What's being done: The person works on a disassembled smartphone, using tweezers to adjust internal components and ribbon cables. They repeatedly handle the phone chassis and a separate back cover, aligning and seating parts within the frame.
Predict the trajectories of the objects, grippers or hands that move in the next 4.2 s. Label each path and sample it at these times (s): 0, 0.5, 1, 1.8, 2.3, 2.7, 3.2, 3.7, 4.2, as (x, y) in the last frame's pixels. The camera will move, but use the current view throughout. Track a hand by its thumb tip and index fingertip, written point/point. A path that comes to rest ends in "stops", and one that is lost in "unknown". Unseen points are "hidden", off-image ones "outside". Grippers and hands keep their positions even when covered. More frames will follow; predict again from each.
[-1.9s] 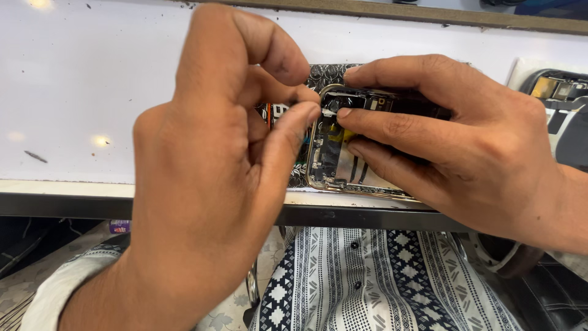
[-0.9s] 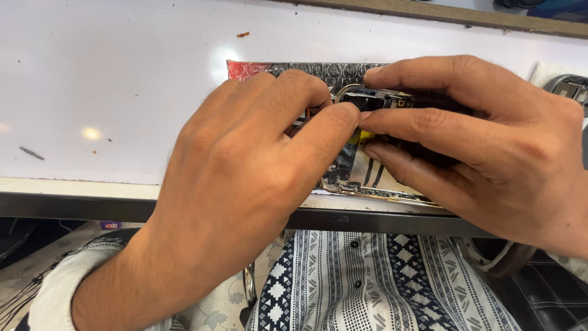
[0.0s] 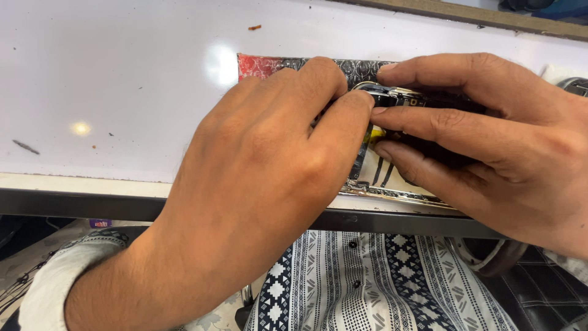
gold open smartphone chassis: (415, 149) (419, 152) (428, 150) (423, 149) (420, 151) (414, 156) stops
left hand: (332, 126)/(340, 114) (349, 149)/(359, 96) (348, 159)/(361, 104) (354, 151)/(358, 99) (331, 143)/(347, 92) (305, 148)/(332, 95) (303, 159)/(317, 93) (303, 157)/(321, 99) (307, 142)/(333, 92)
right hand: (388, 152)/(376, 111) (391, 153)/(387, 112) (402, 150)/(394, 110) (395, 147)/(387, 107) (387, 157)/(386, 116) (381, 183)/(364, 139) (408, 174)/(380, 145) (381, 181)/(380, 133) (385, 195)/(373, 145)

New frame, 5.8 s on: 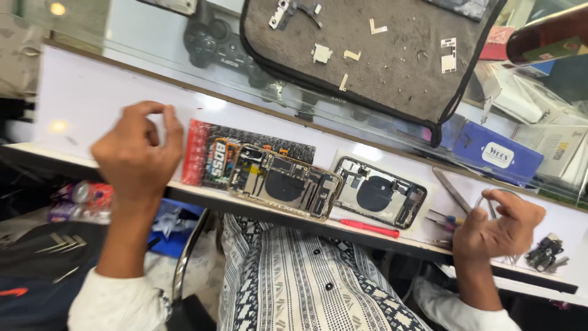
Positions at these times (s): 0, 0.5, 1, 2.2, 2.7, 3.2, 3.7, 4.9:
gold open smartphone chassis: (286, 183) (286, 183) (286, 183) (286, 183) (299, 184) (300, 184) (296, 184) (246, 176)
left hand: (165, 106)/(158, 109) (168, 116)/(154, 124) (174, 131)/(164, 145) (180, 117)/(172, 139) (181, 122)/(176, 141) (181, 122)/(176, 141) (183, 124)/(177, 141) (191, 136)/(183, 138)

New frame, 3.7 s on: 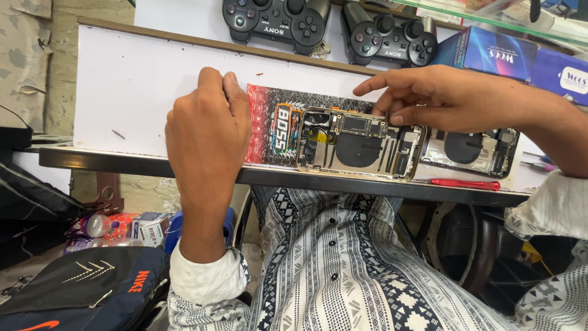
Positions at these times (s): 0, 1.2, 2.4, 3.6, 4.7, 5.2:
gold open smartphone chassis: (359, 145) (313, 134) (312, 133) (315, 139) (325, 127) (325, 119)
left hand: (232, 75)/(224, 100) (242, 90)/(231, 95) (242, 94)/(228, 97) (236, 94)/(225, 101) (255, 108)/(254, 84) (266, 114)/(265, 99)
right hand: (392, 120)/(350, 88) (286, 143)/(266, 108) (269, 126)/(267, 108) (266, 120)/(267, 111) (340, 160)/(324, 93) (337, 140)/(335, 100)

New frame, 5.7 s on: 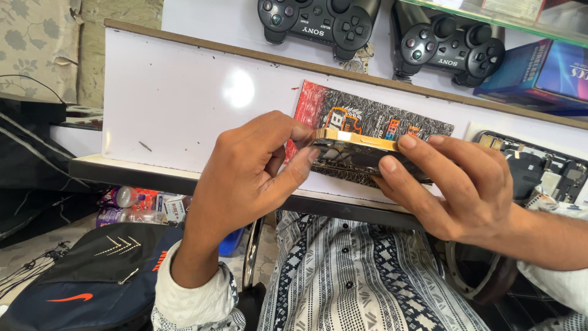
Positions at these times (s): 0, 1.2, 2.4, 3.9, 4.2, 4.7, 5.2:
gold open smartphone chassis: (379, 156) (381, 150) (361, 149) (358, 145) (364, 145) (390, 157) (383, 162)
left hand: (313, 154)/(307, 138) (320, 150)/(316, 137) (307, 150)/(304, 139) (306, 147)/(304, 143) (311, 148)/(310, 140) (325, 152)/(319, 140) (318, 153)/(317, 124)
right hand: (383, 175)/(386, 157) (386, 186)/(370, 141) (554, 214)/outside (540, 161)/(567, 119) (534, 165)/(557, 116) (427, 213)/(438, 140) (376, 187)/(390, 122)

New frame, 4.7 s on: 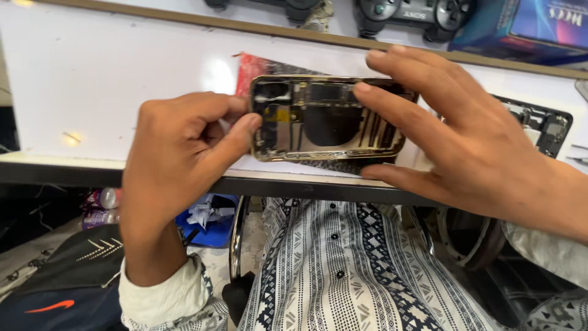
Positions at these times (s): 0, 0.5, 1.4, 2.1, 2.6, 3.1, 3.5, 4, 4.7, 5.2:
gold open smartphone chassis: (329, 120) (313, 123) (323, 129) (328, 126) stops
left hand: (255, 120)/(251, 108) (245, 121)/(244, 90) (262, 127)/(259, 113) (269, 129)/(270, 106) (269, 120)/(271, 101) (270, 126)/(269, 106) (271, 127)/(272, 106) (272, 123)/(269, 109) (274, 126)/(276, 111) (253, 123)/(261, 83)
right hand: (373, 177)/(363, 91) (313, 153)/(305, 74) (326, 154)/(318, 93) (332, 152)/(328, 91) (332, 152)/(326, 88) (331, 150)/(324, 89) (331, 151)/(322, 88) (330, 150)/(321, 88) (332, 152)/(323, 89) (327, 164)/(317, 77)

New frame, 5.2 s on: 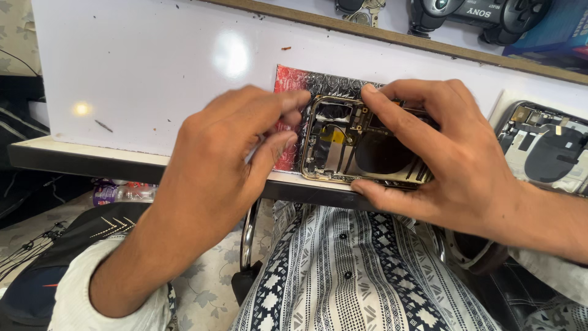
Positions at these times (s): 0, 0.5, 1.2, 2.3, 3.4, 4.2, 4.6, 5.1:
gold open smartphone chassis: (379, 144) (394, 153) (406, 159) (403, 159) (404, 165) (416, 165) (425, 161) (429, 151)
left hand: (294, 138)/(308, 94) (301, 147)/(314, 134) (327, 156)/(333, 143) (328, 156)/(334, 149) (322, 166)/(331, 150) (330, 158)/(336, 138) (323, 148)/(332, 138) (321, 155)/(327, 136)
right hand: (365, 183)/(369, 91) (376, 207)/(366, 94) (395, 217)/(367, 98) (399, 213)/(366, 101) (405, 225)/(370, 111) (420, 221)/(374, 120) (427, 189)/(379, 131) (441, 156)/(382, 131)

